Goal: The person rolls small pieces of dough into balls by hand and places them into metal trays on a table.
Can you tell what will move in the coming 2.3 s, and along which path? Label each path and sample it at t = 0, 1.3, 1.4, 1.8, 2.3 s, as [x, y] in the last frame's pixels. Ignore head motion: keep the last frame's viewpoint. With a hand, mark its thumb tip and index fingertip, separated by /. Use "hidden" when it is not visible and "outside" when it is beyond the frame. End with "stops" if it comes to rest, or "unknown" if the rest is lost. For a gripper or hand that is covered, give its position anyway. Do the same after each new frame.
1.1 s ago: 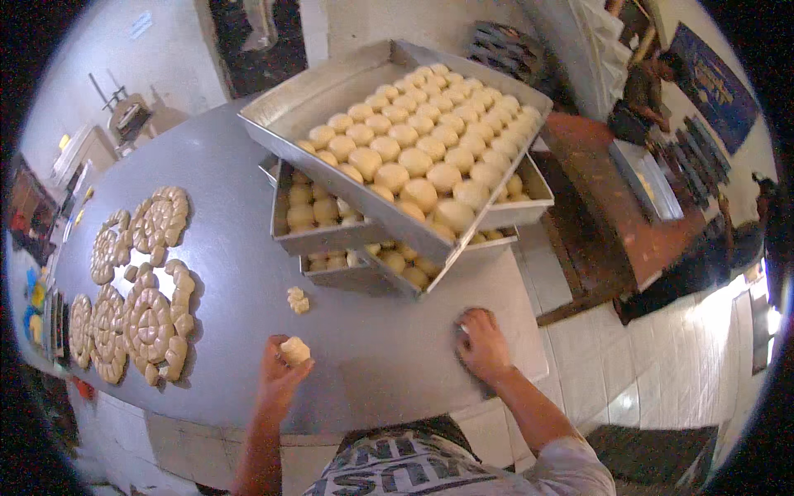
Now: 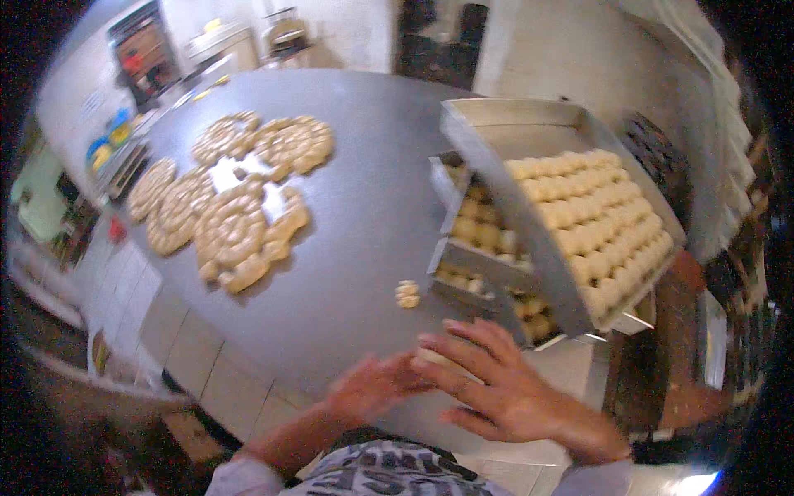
small dough ball: [435, 360] [523, 410] [561, 403] [607, 63] [492, 154]
left hand: [369, 364]/[417, 361] [391, 352]/[395, 337] [413, 355]/[419, 339] [421, 357]/[422, 338] [408, 352]/[411, 340]
right hand: [455, 385]/[436, 365] [517, 415]/[528, 403] [569, 402]/[571, 391] [635, 60]/[633, 53] [652, 175]/[639, 157]

